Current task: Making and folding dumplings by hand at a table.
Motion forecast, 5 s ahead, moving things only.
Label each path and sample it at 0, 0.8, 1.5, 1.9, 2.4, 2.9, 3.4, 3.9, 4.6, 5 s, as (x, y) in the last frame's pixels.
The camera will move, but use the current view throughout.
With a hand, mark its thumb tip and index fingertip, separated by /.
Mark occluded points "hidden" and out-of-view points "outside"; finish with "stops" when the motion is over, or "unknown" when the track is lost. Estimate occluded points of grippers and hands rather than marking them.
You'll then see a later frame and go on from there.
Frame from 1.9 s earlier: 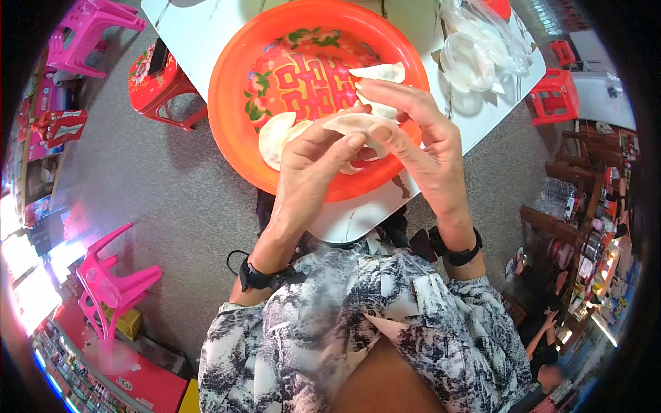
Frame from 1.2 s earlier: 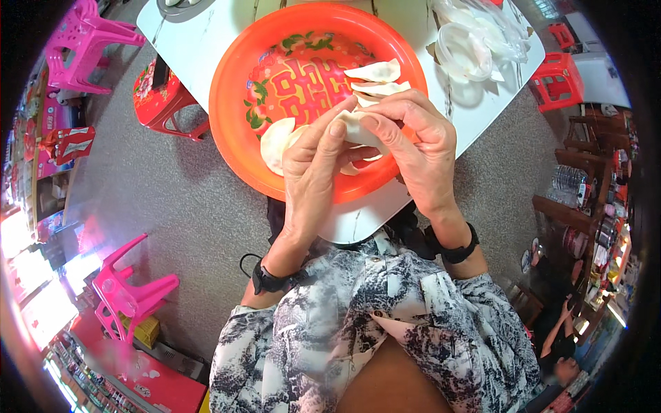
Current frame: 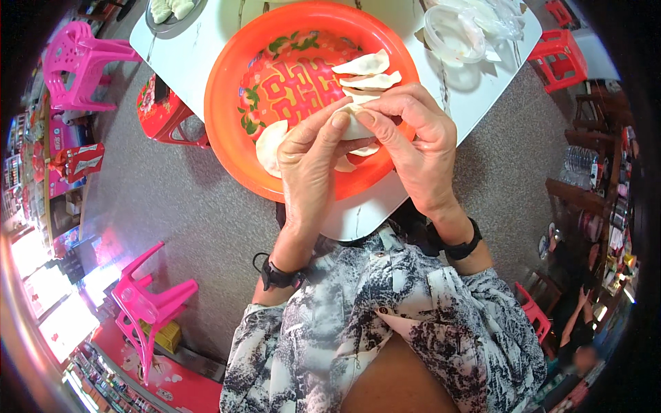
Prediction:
white folded dumpling: (354, 123) (348, 121) (352, 126) (351, 126) (346, 126) (337, 120) (339, 117) (342, 125) (343, 129) (348, 141)
left hand: (334, 117)/(346, 100) (334, 119)/(342, 103) (341, 121)/(348, 107) (342, 121)/(346, 106) (334, 117)/(340, 104) (312, 99)/(337, 95) (342, 114)/(345, 100) (317, 97)/(333, 83) (303, 100)/(336, 85) (310, 100)/(345, 94)
right hand: (366, 115)/(364, 106) (370, 122)/(363, 105) (369, 124)/(362, 113) (368, 122)/(361, 108) (364, 122)/(359, 109) (377, 114)/(365, 96) (373, 114)/(365, 108) (360, 122)/(351, 87) (373, 112)/(348, 104) (364, 113)/(347, 113)

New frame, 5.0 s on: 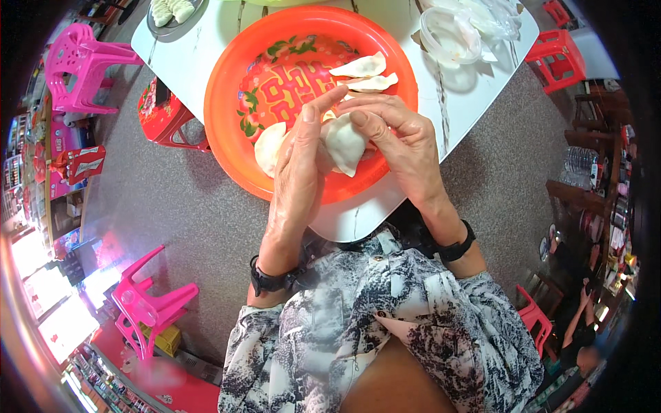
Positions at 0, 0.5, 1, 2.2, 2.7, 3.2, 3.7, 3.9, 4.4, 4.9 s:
white folded dumpling: (344, 142) (321, 108) (308, 98) (338, 102) (343, 42) (348, 51) (351, 52) (355, 50) (352, 63) (352, 63)
left hand: (306, 102)/(341, 96) (268, 95)/(319, 76) (274, 93)/(304, 69) (312, 92)/(323, 79) (320, 35)/(326, 34) (333, 49)/(330, 48) (340, 68)/(340, 56) (341, 70)/(335, 53) (328, 80)/(325, 57) (332, 175)/(337, 145)
right hand: (360, 114)/(344, 114) (362, 122)/(366, 95) (344, 119)/(342, 129) (367, 84)/(357, 105) (350, 26)/(356, 48) (349, 44)/(360, 59) (354, 45)/(367, 58) (366, 38)/(377, 52) outside/(464, 2) (451, 12)/(457, 4)

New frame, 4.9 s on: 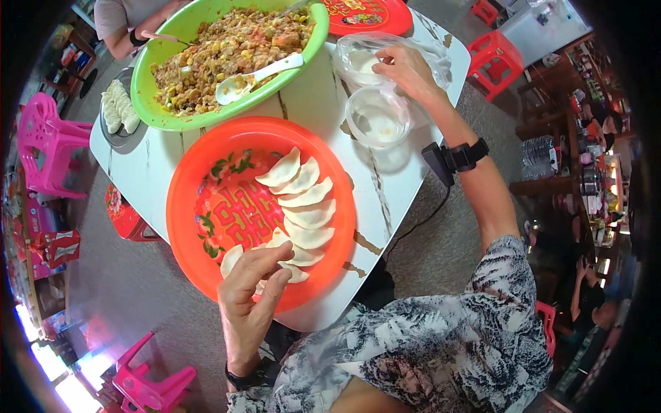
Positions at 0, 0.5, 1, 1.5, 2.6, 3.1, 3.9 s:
left hand: (286, 272)/(284, 245) (282, 261)/(287, 239) (291, 261)/(296, 239) (298, 264)/(303, 244) (297, 270)/(304, 251) (295, 270)/(303, 251) (283, 241)/(309, 214)
right hand: (376, 68)/(381, 55) (380, 67)/(385, 55) (379, 67)/(383, 55) (381, 66)/(384, 52) (378, 55)/(383, 54) (362, 56)/(371, 48) (376, 41)/(369, 35)

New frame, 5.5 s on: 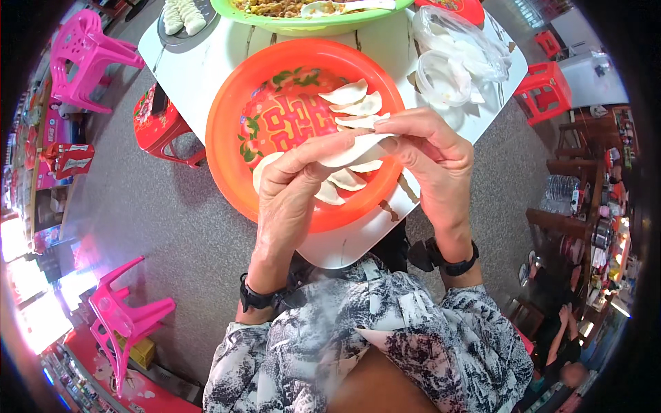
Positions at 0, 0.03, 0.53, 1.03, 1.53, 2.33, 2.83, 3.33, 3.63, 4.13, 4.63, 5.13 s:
round dumpling wrapper: (357, 150) (358, 150) (347, 163) (289, 117) (287, 118) (300, 123) (307, 121) (303, 118) (307, 102) (306, 73) (316, 70) (319, 76)
white plastic spoon: (344, 7) (344, 7) (344, 7) (359, 18) outside outside (322, 4) (335, 10) (338, 13) outside (342, 54) (341, 65)
dollop of meat and corn filling: hidden hidden hidden hidden hidden hidden hidden hidden (314, 16) outside (311, 58) (312, 71)
left hand: (325, 155)/(337, 124) (324, 154)/(334, 122) (351, 168)/(352, 133) (285, 121)/(291, 99) (265, 114)/(280, 101) (282, 115)/(296, 102) (288, 113)/(303, 101) (287, 113)/(298, 99) (284, 91)/(303, 82) (277, 64)/(297, 53) (281, 62)/(309, 48) (289, 68)/(315, 56)
right hand: (387, 144)/(381, 125) (388, 144)/(382, 124) (370, 135)/(353, 126) (380, 16)/(393, 15) outside outside outside (354, 5)/(350, 4) (356, 7)/(361, 16) outside/(362, 3) (367, 73)/(362, 54) (382, 97)/(361, 70)

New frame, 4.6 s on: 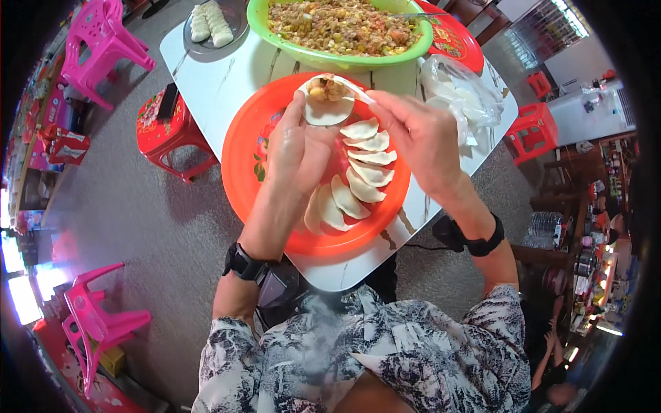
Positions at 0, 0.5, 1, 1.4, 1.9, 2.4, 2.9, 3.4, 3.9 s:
round dumpling wrapper: (326, 102) (328, 108) (326, 112) (325, 115) (317, 131) (343, 165) (366, 182) stops
white plastic spoon: (355, 90) (354, 100) (357, 104) (356, 111) (379, 47) (369, 45) stops
dollop of meat and corn filling: (326, 90) (324, 102) (324, 111) (322, 116) (314, 132) (340, 165) (364, 180) (365, 188) (368, 186)
left hand: (296, 90)/(322, 81) (302, 96)/(326, 89) (300, 96)/(326, 90) (296, 100)/(325, 94) (284, 116)/(317, 108) (293, 144)/(340, 134) (333, 158)/(367, 155) (324, 166)/(363, 160) (316, 169)/(359, 163)
right hand: (376, 110)/(373, 92) (386, 134)/(371, 107) (392, 134)/(382, 110) (388, 137)/(383, 116) (406, 66)/(403, 58) (398, 96)/(395, 84) (388, 188)/(389, 170) (355, 192)/(361, 170) (363, 201)/(365, 173)

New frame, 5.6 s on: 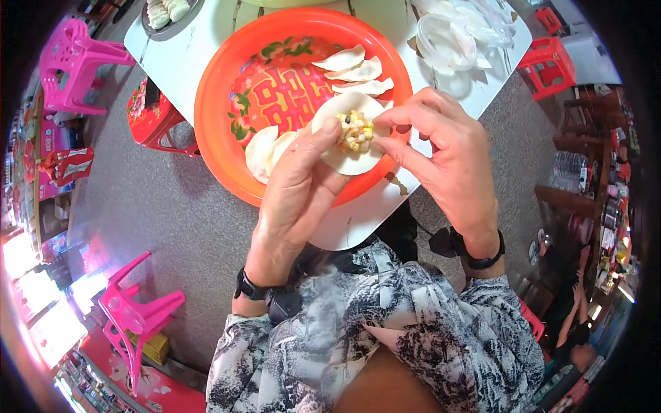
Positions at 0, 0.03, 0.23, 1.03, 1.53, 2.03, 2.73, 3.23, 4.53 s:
round dumpling wrapper: (351, 133) (352, 133) (349, 131) (345, 123) (332, 130) (335, 121) (416, 133) (408, 136) (379, 118)
dollop of meat and corn filling: (353, 132) (354, 132) (351, 129) (344, 122) (333, 128) (334, 121) (416, 133) (406, 134) (377, 119)
yellow corn kernel: hidden hidden hidden (361, 116) (383, 4) hidden hidden hidden hidden
left hand: (327, 120)/(353, 105) (326, 121)/(350, 106) (323, 121)/(345, 106) (296, 107)/(344, 98) (289, 109)/(340, 102) (280, 104)/(335, 89) (376, 106)/(412, 103) (369, 99)/(408, 102) (335, 91)/(378, 83)
right hand: (390, 141)/(389, 120) (389, 142)/(388, 120) (383, 142)/(383, 116) (373, 128)/(374, 108) (393, 15)/(400, 11) outside (433, 143)/(438, 125) (439, 176)/(443, 151) (433, 78)/(446, 55)

